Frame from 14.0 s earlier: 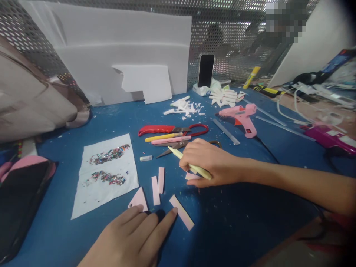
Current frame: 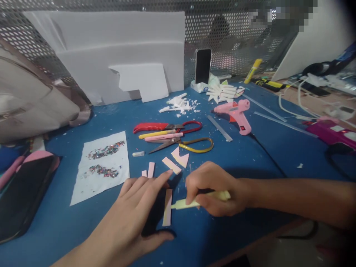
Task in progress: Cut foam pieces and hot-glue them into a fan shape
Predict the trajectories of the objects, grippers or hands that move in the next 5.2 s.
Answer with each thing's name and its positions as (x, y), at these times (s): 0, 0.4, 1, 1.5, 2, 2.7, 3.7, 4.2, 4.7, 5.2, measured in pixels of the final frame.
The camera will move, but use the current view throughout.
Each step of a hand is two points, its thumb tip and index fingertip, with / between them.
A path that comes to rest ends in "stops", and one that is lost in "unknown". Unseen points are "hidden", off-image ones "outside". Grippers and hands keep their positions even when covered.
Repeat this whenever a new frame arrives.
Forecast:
pale yellow highlighter pen: (201, 200) (196, 200) (197, 207) (194, 195) (198, 206) (197, 209) (191, 186) (194, 192) (201, 172) (203, 157)
long pink foam strip with yellow edge: (167, 208) (165, 205) (163, 202) (164, 201) (164, 201) (164, 201) (164, 201) (164, 201) (162, 194) (163, 176)
left hand: (165, 223)/(171, 176) (158, 215)/(163, 173) (158, 212)/(163, 174) (155, 212)/(162, 173) (155, 212)/(162, 174) (159, 213)/(161, 174) (160, 213)/(159, 172) (160, 212)/(160, 172) (157, 204)/(154, 165) (162, 183)/(159, 145)
right hand: (197, 203)/(195, 206) (189, 205)/(190, 206) (190, 214)/(189, 212) (189, 205)/(188, 206) (196, 222)/(191, 217) (197, 226)/(192, 217) (184, 190)/(187, 192) (186, 199)/(188, 200) (206, 165)/(195, 176) (207, 142)/(197, 157)

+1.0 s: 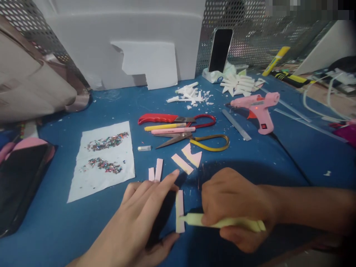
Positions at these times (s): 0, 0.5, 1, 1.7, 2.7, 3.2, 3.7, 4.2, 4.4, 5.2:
pale yellow highlighter pen: (224, 222) (217, 205) (225, 221) (224, 224) (213, 193) (218, 202) (231, 180) (232, 160) (232, 160) (237, 150)
long pink foam strip with yellow edge: (180, 211) (180, 210) (180, 210) (180, 209) (180, 209) (180, 209) (178, 201) (179, 180) (180, 178) (182, 180)
left hand: (168, 217)/(178, 176) (165, 217)/(176, 175) (165, 217)/(176, 175) (169, 217)/(175, 175) (171, 218)/(173, 172) (171, 217)/(173, 173) (167, 208)/(167, 164) (173, 184)/(173, 140) (178, 184)/(176, 135) (184, 180)/(178, 128)
right hand: (217, 232)/(211, 225) (214, 220)/(208, 217) (228, 246)/(214, 232) (231, 252)/(214, 232) (206, 199)/(207, 200) (210, 211)/(208, 209) (240, 172)/(221, 183) (239, 142)/(221, 159) (240, 140)/(222, 158) (245, 129)/(225, 149)

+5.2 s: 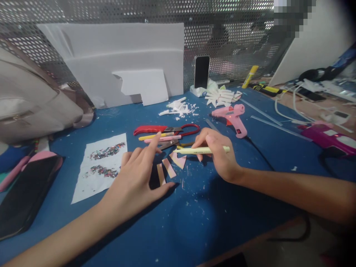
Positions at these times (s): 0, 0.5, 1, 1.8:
left hand: (168, 179)/(160, 136) (160, 186)/(156, 142) (163, 178)/(161, 137) (146, 180)/(145, 143)

